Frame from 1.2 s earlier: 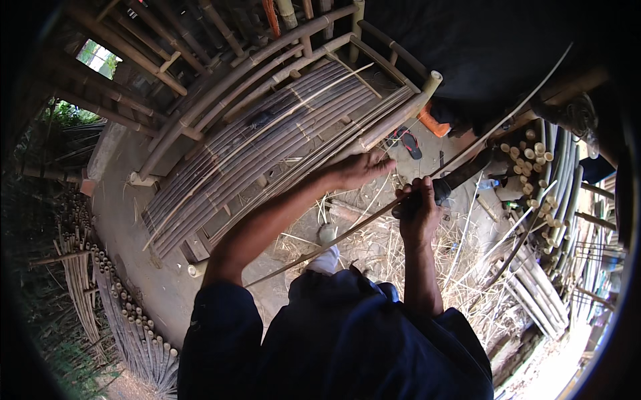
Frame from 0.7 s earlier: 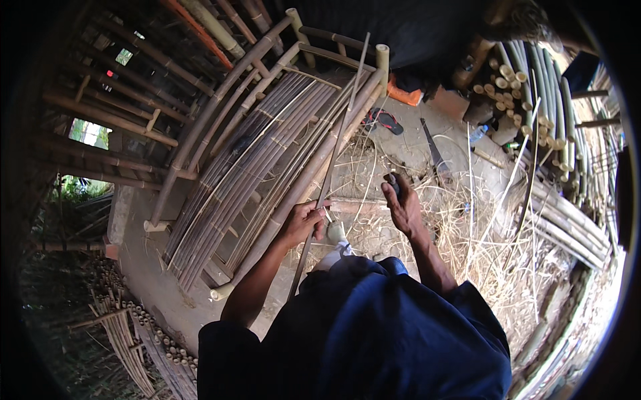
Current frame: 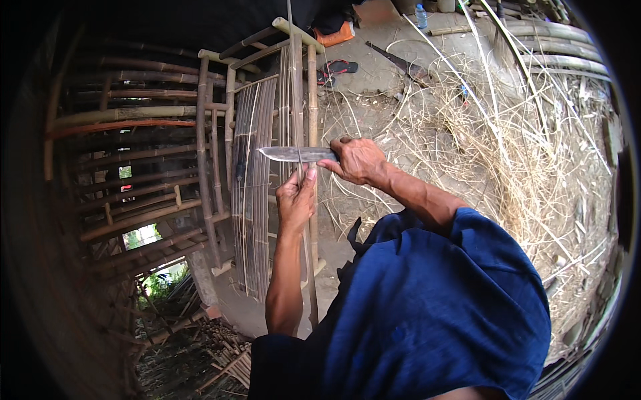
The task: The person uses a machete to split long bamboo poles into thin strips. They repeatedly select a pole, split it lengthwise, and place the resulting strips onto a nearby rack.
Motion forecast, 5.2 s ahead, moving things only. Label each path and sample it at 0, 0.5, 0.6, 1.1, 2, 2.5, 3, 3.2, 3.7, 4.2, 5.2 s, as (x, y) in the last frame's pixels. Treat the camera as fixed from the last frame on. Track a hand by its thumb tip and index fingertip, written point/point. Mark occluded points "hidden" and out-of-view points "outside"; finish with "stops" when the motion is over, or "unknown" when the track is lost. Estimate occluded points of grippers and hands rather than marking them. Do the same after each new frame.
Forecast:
machete: (309, 154) (292, 139) (301, 120) (306, 81) (277, 222) (289, 141) (289, 129) (322, 82) outside (338, 183) (299, 163)
long thin bamboo strip: (301, 175) (290, 197) (289, 206) (294, 207) (271, 215) (280, 209) (285, 211) (291, 210) (334, 181) (266, 237) (294, 222)
left hand: (311, 171)/(312, 164) (305, 256)/(301, 235) (303, 265)/(299, 244) (301, 309)/(295, 291) (286, 215)/(266, 196) (296, 262)/(280, 234) (300, 292)/(285, 263) (300, 307)/(285, 279) (295, 349)/(283, 327) (264, 231)/(265, 215) (309, 231)/(302, 213)
right hand: (321, 170)/(341, 158) (308, 143)/(330, 137) (307, 138)/(333, 138) (311, 91)/(339, 98) (295, 230)/(310, 210) (304, 142)/(326, 141) (307, 124)/(333, 128) (317, 83)/(337, 90) outside/(421, 10) (327, 191)/(335, 200) (307, 185)/(332, 178)

